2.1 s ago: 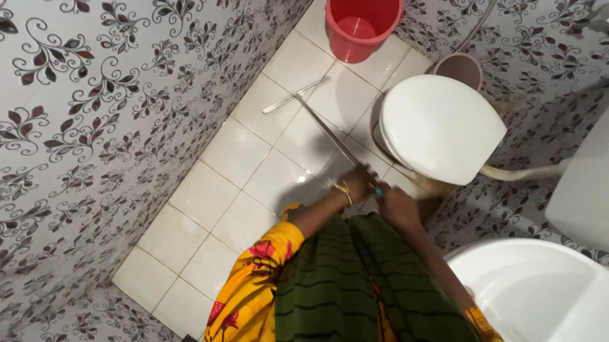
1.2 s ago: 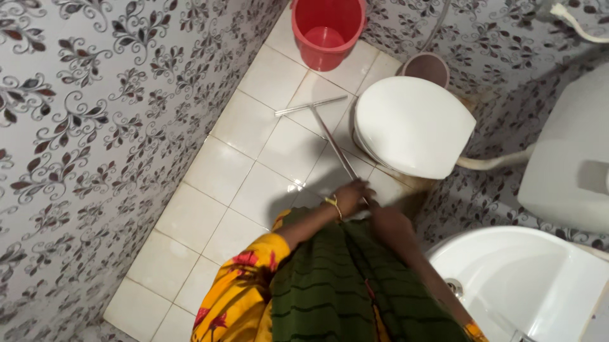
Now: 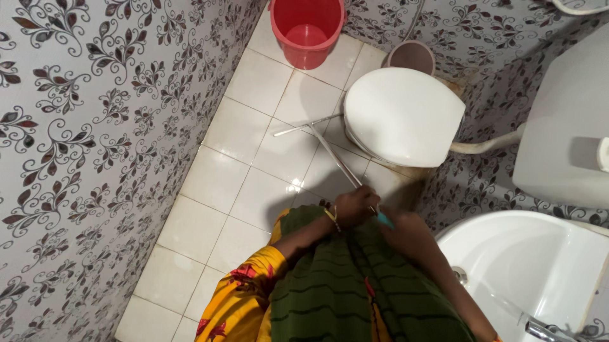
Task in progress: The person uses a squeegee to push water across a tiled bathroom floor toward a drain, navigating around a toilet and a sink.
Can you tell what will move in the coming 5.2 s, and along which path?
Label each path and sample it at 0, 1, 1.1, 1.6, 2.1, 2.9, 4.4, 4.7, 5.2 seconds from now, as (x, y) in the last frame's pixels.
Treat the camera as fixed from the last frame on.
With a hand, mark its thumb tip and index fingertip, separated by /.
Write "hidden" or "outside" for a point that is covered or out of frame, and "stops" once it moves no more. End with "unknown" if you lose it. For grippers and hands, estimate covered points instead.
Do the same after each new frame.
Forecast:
metal floor squeegee with teal grip: (335, 156) (329, 146) (321, 133) (331, 146) (313, 113) (323, 133) (318, 161) (321, 165) (315, 139)
left hand: (375, 211)/(378, 202) (365, 198)/(369, 185) (352, 186)/(356, 172) (370, 199)/(372, 185) (348, 175)/(348, 161) (359, 185)/(364, 172) (358, 219)/(359, 198) (360, 215)/(363, 194) (349, 197)/(350, 180)
right hand: (383, 226)/(379, 206) (362, 212)/(371, 195) (351, 204)/(356, 182) (380, 216)/(376, 196) (352, 186)/(353, 177) (366, 195)/(369, 187) (367, 241)/(364, 217) (369, 228)/(366, 212) (355, 218)/(354, 199)

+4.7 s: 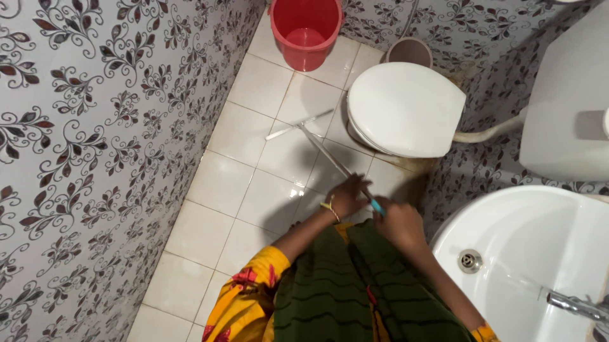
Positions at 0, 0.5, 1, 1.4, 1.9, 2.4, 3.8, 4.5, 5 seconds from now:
metal floor squeegee with teal grip: (327, 155) (319, 131) (324, 132) (319, 134) (313, 130) (326, 162) (312, 125) (323, 131) (334, 154)
left hand: (368, 204)/(370, 183) (355, 189)/(356, 172) (355, 186)/(358, 168) (351, 195)/(351, 178) (347, 185)/(346, 171) (365, 216)/(361, 206) (344, 190)/(340, 174) (357, 183)/(356, 164) (371, 213)/(369, 194)
right hand: (378, 213)/(374, 198) (363, 206)/(361, 188) (359, 201)/(360, 188) (363, 211)/(362, 195) (355, 203)/(354, 190) (371, 242)/(372, 221) (341, 210)/(348, 197) (362, 196)/(361, 182) (380, 227)/(380, 214)

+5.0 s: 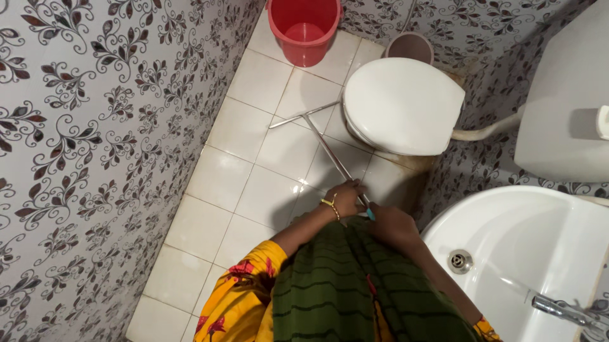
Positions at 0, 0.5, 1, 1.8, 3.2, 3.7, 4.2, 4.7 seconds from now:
metal floor squeegee with teal grip: (328, 150) (313, 127) (325, 154) (334, 158) (279, 148) (271, 183) (262, 173) (293, 159)
left hand: (364, 211)/(364, 191) (344, 189)/(342, 172) (363, 212)/(362, 191) (373, 219)/(372, 202) (317, 212)/(314, 191) (322, 232)/(320, 216) (325, 222)/(316, 204) (336, 199)/(344, 185)
right hand: (371, 224)/(373, 211) (347, 207)/(348, 193) (371, 225)/(373, 207) (382, 234)/(381, 218) (317, 232)/(315, 212) (336, 259)/(330, 240) (332, 249)/(327, 230) (347, 227)/(347, 213)

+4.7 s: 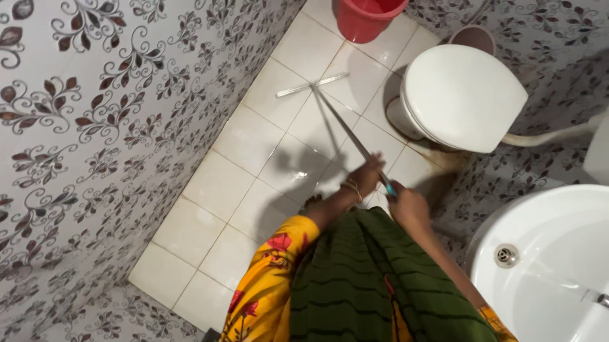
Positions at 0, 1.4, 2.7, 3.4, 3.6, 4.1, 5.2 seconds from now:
metal floor squeegee with teal grip: (343, 123) (377, 158) (340, 196) (318, 258) (306, 256) (277, 237) (276, 315)
left hand: (376, 172)/(386, 159) (416, 220)/(413, 197) (392, 240)/(387, 227) (387, 308)/(381, 289) (369, 295)/(363, 280) (338, 278)/(331, 265) (354, 315)/(341, 305)
right hand: (389, 197)/(391, 184) (436, 234)/(424, 209) (406, 265)/(399, 239) (405, 335)/(396, 310) (387, 319)/(383, 296) (342, 309)/(336, 287) outside/(358, 323)

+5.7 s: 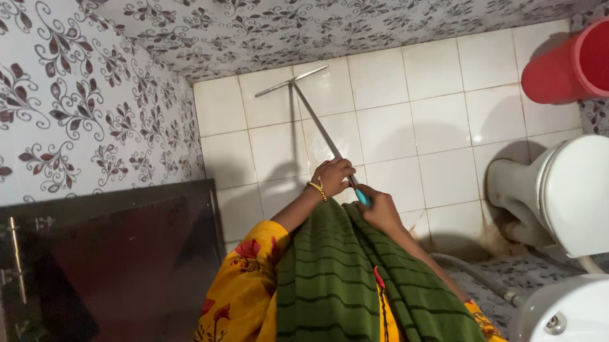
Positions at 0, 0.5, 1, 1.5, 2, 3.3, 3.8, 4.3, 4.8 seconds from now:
metal floor squeegee with teal grip: (317, 122) (325, 129) (314, 110) (287, 146) (314, 168) (326, 149) (370, 141) (380, 159) (361, 130)
left hand: (347, 184)/(353, 173) (369, 190)/(372, 181) (355, 166)/(357, 158) (340, 186)/(342, 182) (371, 207)/(375, 201) (382, 183)/(393, 175) (407, 188)/(411, 187) (403, 219)/(408, 216) (374, 201)/(380, 189)
right hand: (358, 204)/(359, 185) (395, 216)/(386, 192) (371, 184)/(364, 164) (359, 212)/(350, 193) (416, 238)/(395, 216) (418, 200)/(415, 184) (429, 213)/(434, 201) (422, 250)/(425, 235) (378, 225)/(386, 210)

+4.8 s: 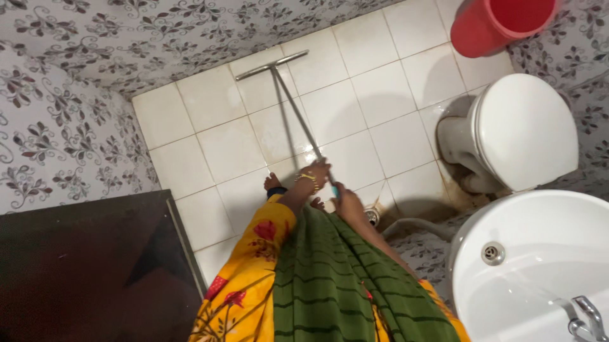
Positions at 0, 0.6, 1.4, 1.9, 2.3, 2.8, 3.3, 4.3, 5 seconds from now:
metal floor squeegee with teal grip: (296, 111) (296, 141) (283, 181) (279, 151) (286, 207) (310, 225) (295, 252) (282, 269) (259, 341)
left hand: (328, 177)/(332, 165) (332, 211)/(331, 196) (292, 268)/(301, 256) (268, 215)/(277, 212) (275, 284)/(287, 282) (269, 293)/(285, 290) (264, 334)/(269, 331) outside/(269, 339) outside
right hand: (334, 199)/(338, 182) (337, 227)/(344, 211) (292, 290)/(301, 278) (262, 238)/(275, 228) (271, 314)/(283, 303) (259, 303)/(279, 298) outside outside outside

